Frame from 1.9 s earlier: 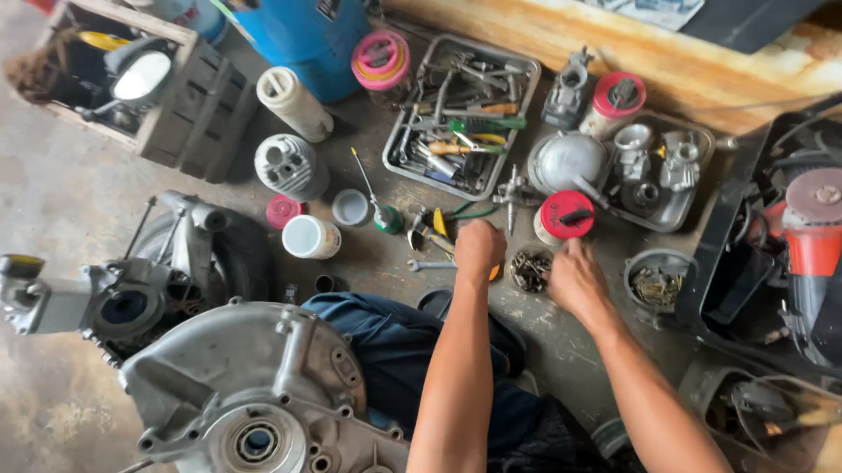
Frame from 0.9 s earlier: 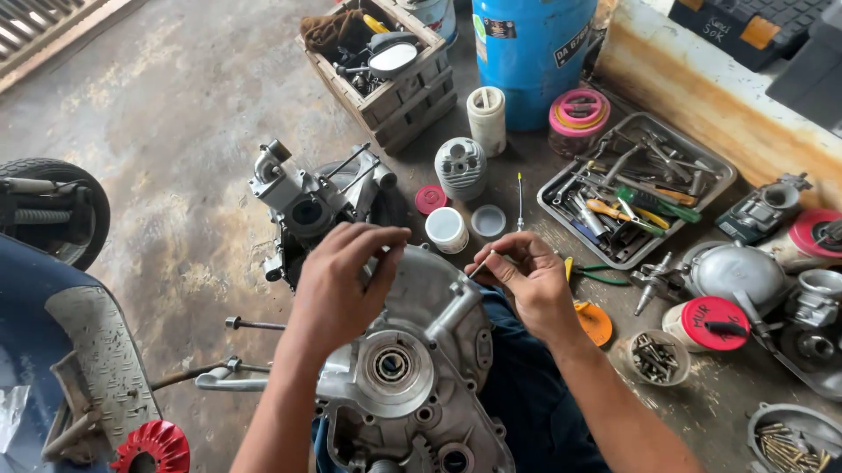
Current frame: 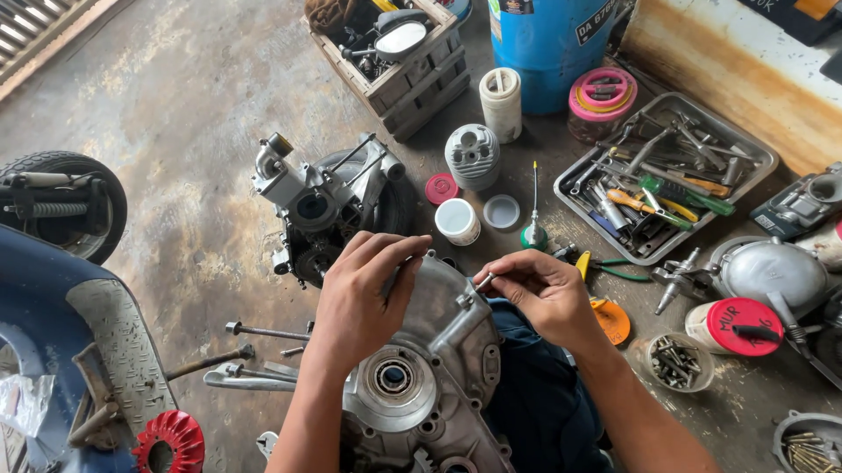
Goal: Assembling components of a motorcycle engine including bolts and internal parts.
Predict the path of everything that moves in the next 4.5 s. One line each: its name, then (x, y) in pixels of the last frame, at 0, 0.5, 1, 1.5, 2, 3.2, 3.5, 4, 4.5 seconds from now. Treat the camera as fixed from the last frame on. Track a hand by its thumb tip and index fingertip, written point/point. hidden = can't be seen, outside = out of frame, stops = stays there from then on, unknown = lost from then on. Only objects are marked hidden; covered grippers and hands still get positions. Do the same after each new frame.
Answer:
right hand: (494, 279)/(493, 271) (495, 282)/(491, 269) (497, 282)/(492, 275) (490, 272)/(498, 293) (492, 273)/(496, 305) (488, 272)/(494, 296) (488, 265)/(512, 298) stops

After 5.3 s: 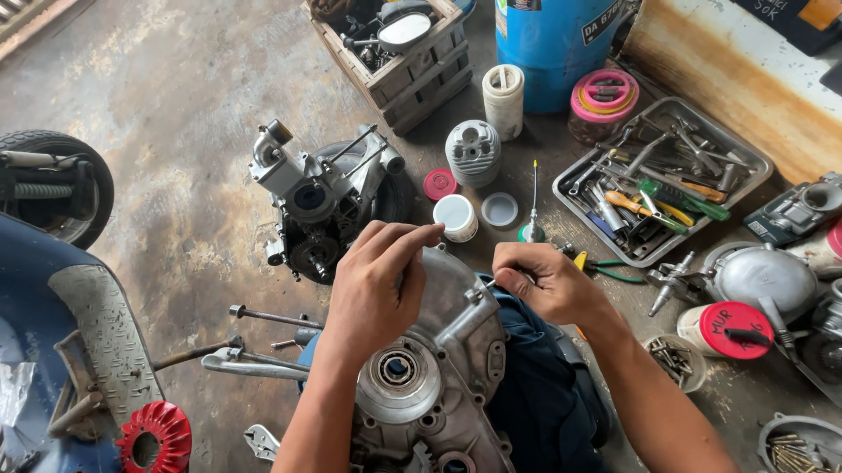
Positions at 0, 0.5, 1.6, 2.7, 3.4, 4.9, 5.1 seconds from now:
left hand: (415, 246)/(444, 227) (410, 250)/(445, 227) (403, 259)/(443, 235) (409, 260)/(448, 237) (409, 260)/(450, 239) (414, 263)/(458, 240) (415, 263)/(458, 240)
right hand: (500, 273)/(496, 286) (501, 269)/(505, 296) (500, 274)/(500, 293) (499, 275)/(493, 285) (500, 270)/(494, 288) (493, 267)/(502, 292) (497, 264)/(520, 302)

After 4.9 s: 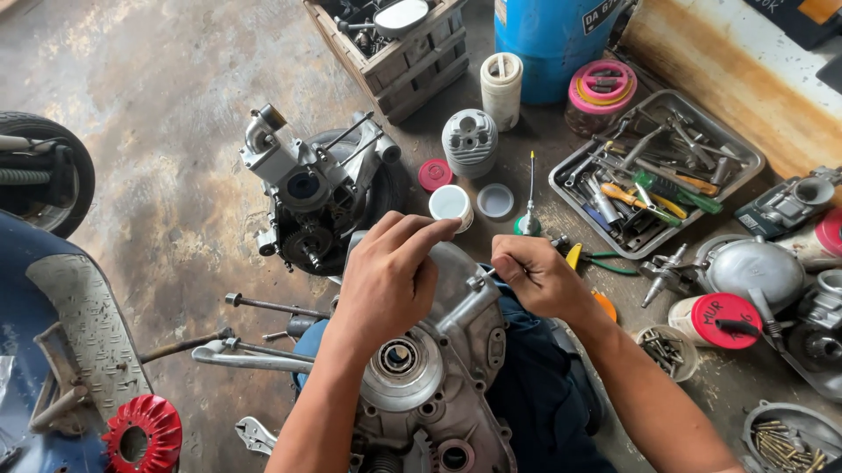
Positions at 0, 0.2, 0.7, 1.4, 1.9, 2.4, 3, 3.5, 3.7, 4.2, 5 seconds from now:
small steel bolt: (488, 273) (488, 274) (489, 272) (488, 273) (514, 265) hidden hidden hidden hidden hidden hidden
L-shaped metal hex key: hidden hidden hidden hidden hidden hidden hidden hidden hidden (721, 100) (601, 246)
silver engine crankcase half with bearing: (417, 352) (417, 352) (418, 352) (416, 352) (433, 344) stops
left hand: (416, 248)/(461, 225) (417, 248)/(461, 225) (417, 251)/(459, 226) (421, 256)/(467, 226) (487, 243)/(502, 219) (592, 183)/(604, 157) (675, 115)/(679, 98) (666, 114)/(682, 100) (664, 104)/(680, 95) (664, 86)/(678, 84) (585, 256)/(589, 251)
right hand: (495, 254)/(502, 279) (498, 251)/(520, 289) (498, 265)/(489, 273) (493, 248)/(520, 289) (523, 237)/(527, 287) (650, 189)/(631, 224) (727, 122)/(720, 121) (693, 113)/(687, 117) (707, 109)/(700, 119) (725, 105)/(724, 104) (604, 254)/(614, 242)

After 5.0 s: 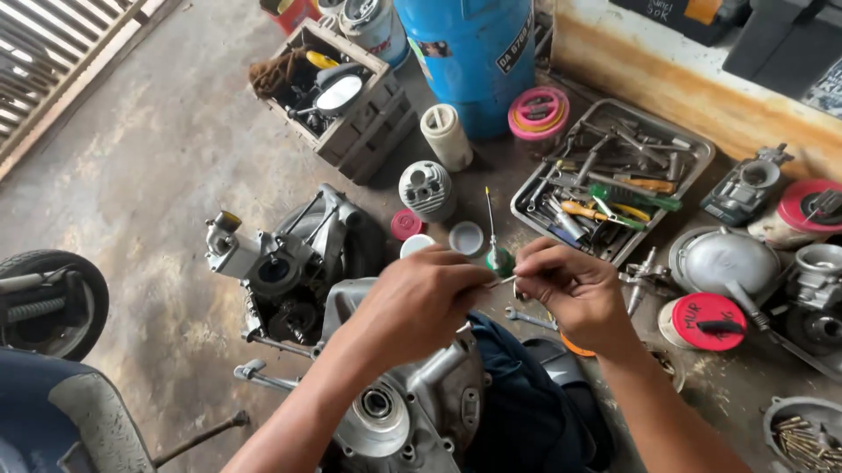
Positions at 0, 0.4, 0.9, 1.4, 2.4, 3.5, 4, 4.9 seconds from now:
L-shaped metal hex key: (505, 280) (489, 306) (486, 301) (488, 293) (474, 299) (475, 302) (483, 300) (482, 302)
silver engine crankcase half with bearing: (401, 388) (401, 388) (401, 388) (401, 388) (380, 389) stops
left hand: (483, 295)/(488, 288) (455, 316)/(467, 309) (465, 308)/(468, 303) (466, 308)/(466, 306) (378, 244)/(386, 234) (368, 244)/(379, 232) (370, 248)/(380, 236) (377, 248)/(387, 237)
right hand: (517, 284)/(523, 272) (500, 308)/(503, 305) (497, 302)/(499, 297) (503, 299)/(497, 290) (486, 269)/(495, 307) (491, 274)/(511, 313) (499, 260)/(502, 282) (510, 272)/(502, 287)

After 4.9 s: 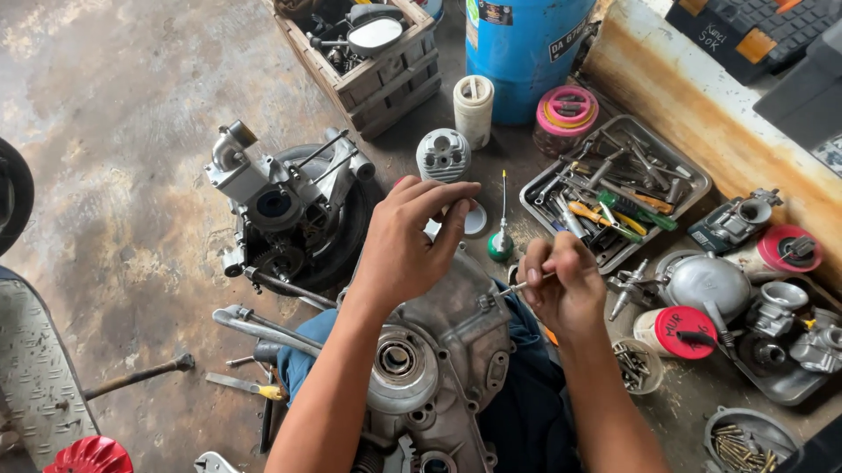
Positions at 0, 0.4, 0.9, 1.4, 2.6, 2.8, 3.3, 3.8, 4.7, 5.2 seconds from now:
small steel bolt: (500, 294) (501, 294) (502, 293) (501, 293) (526, 312) (518, 305) (501, 287) (507, 289) (506, 295) (507, 296)
L-shaped metal hex key: (530, 281) (533, 281) (537, 279) (536, 279) (561, 303) (545, 296) (531, 275) (544, 272) (539, 279) (544, 281)
silver engine crankcase half with bearing: (418, 355) (420, 354) (418, 351) (415, 353) (452, 350) (450, 348) (413, 353) (423, 361) stops
left hand: (463, 201)/(478, 191) (459, 198)/(480, 187) (460, 198)/(478, 188) (461, 202)/(475, 190) (493, 215)/(517, 199) (494, 215)/(519, 201) (476, 208)/(487, 196) (473, 212)/(489, 199) stops
right hand: (570, 255)/(553, 269) (570, 267)/(556, 267) (586, 281)/(550, 271) (576, 269)/(552, 252) (584, 301)/(558, 280) (573, 285)/(565, 289) (595, 268)/(559, 263) (580, 261)/(559, 261) (576, 257)/(560, 237) (605, 273)/(563, 237)

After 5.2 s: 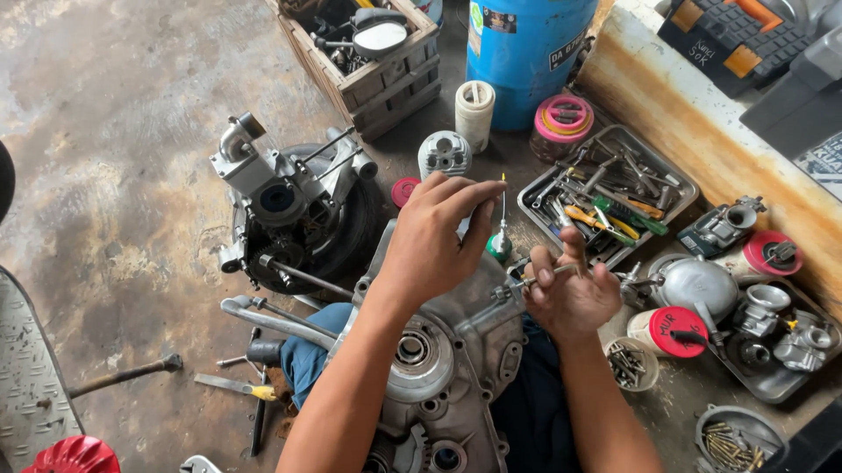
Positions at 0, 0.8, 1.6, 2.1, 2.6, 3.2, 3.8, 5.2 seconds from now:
silver engine crankcase half with bearing: (433, 346) (430, 344) (433, 346) (438, 346) (443, 343) (445, 343) (441, 343) (450, 319)
left hand: (489, 201)/(505, 189) (489, 201)/(505, 191) (490, 205)/(506, 195) (492, 208)/(510, 194) (495, 203)/(513, 192) (488, 203)/(509, 190) (487, 202)/(506, 189) (495, 225)/(517, 205)
right hand: (607, 267)/(568, 232) (568, 255)/(558, 269) (569, 226)/(550, 233) (578, 268)/(570, 274) (575, 237)/(558, 232) (587, 279)/(568, 248) (574, 259)/(559, 250) (571, 260)/(571, 273)

